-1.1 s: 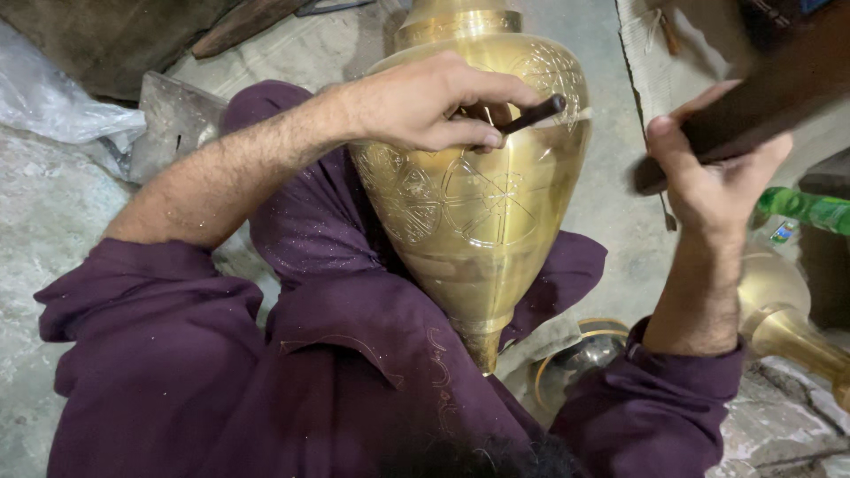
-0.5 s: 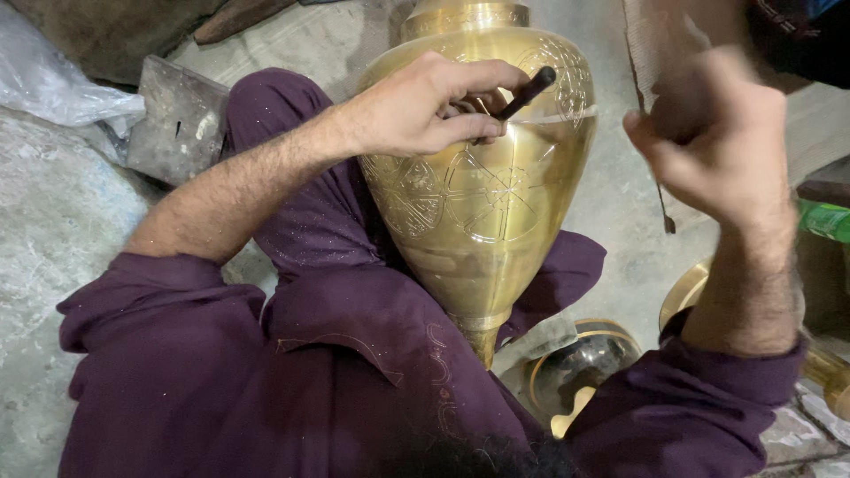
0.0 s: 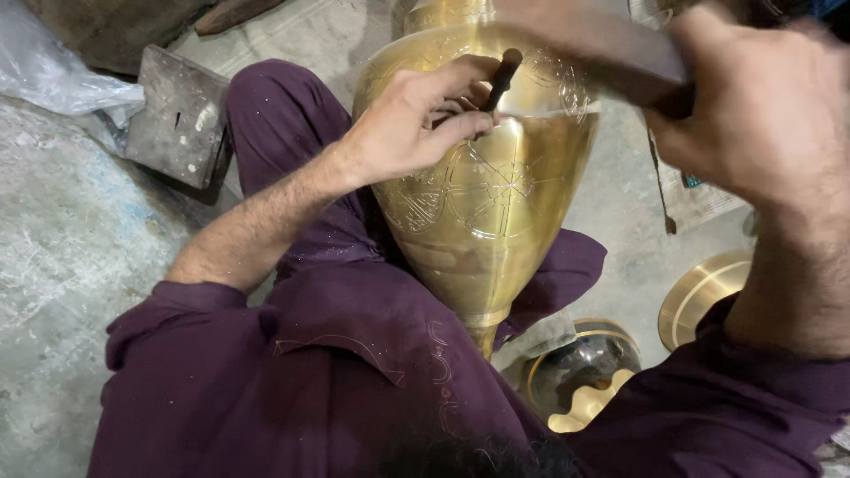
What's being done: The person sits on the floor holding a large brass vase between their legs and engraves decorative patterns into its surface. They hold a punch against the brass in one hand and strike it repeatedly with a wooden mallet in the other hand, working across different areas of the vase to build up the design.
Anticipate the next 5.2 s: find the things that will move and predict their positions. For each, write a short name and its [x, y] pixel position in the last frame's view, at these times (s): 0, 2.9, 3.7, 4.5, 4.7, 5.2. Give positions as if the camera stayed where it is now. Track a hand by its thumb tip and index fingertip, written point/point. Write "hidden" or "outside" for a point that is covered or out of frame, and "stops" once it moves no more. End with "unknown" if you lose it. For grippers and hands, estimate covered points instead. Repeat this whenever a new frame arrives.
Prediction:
dark metal engraving punch: [501, 84] [459, 119] stops
dark wooden mallet bar: [624, 60] [547, 47] [524, 12] [599, 57] [588, 61] [599, 56]
left hand: [486, 122]/[504, 71] [467, 141]/[460, 120] [470, 145]/[463, 107] [473, 144]/[465, 121] stops
right hand: [648, 96]/[692, 66] [591, 44]/[590, 22] [580, 55]/[591, 0] [591, 49]/[596, 19] [599, 69]/[595, 29] [605, 66]/[598, 33]

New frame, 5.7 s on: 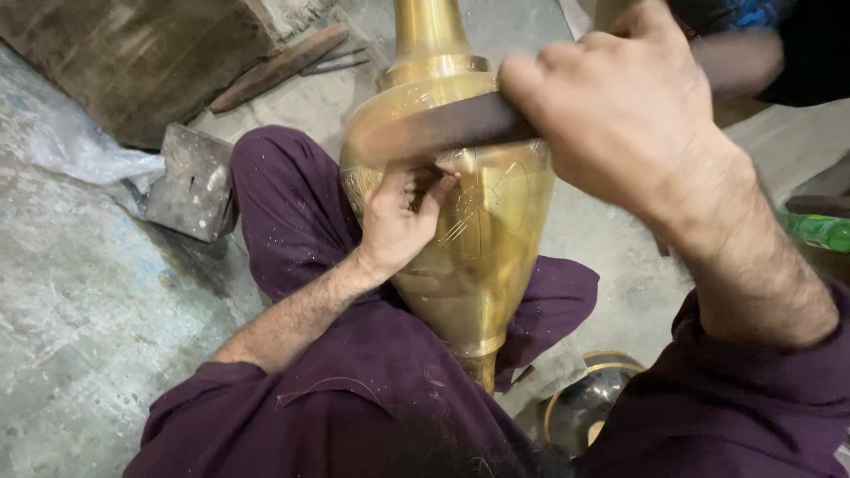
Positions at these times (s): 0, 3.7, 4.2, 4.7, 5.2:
dark metal engraving punch: [433, 169] [472, 107] [473, 106] [473, 104] [466, 102]
dark wooden mallet bar: [545, 106] [572, 36] [554, 39] [597, 12] [602, 6]
left hand: [447, 183]/[430, 164] [472, 133]/[473, 92] [473, 132]/[475, 89] [473, 129]/[475, 84] [468, 129]/[467, 92]
right hand: [540, 102]/[536, 78] [586, 71]/[610, 21] [588, 74]/[618, 31] [586, 58]/outside [568, 62]/[588, 4]

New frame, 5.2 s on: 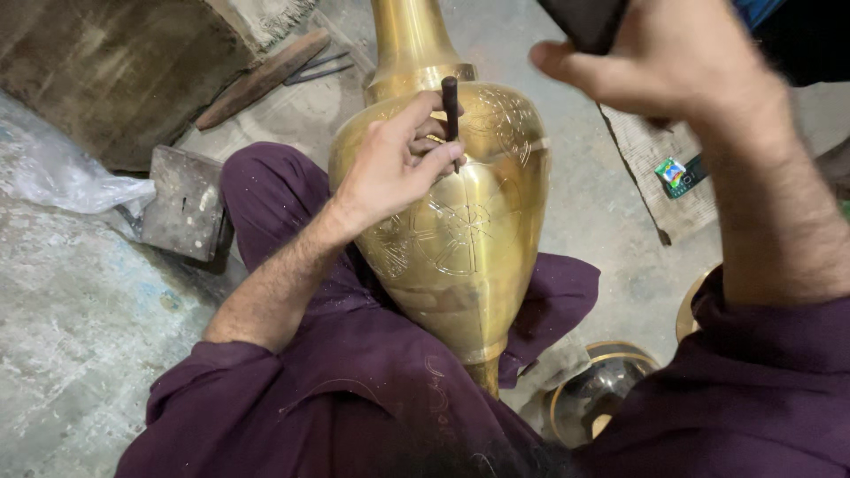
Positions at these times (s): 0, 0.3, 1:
dark wooden mallet bar: [587, 20] [561, 25] [541, 52]
right hand: [554, 79]/[573, 18] [536, 72]/outside [573, 96]/[584, 39]

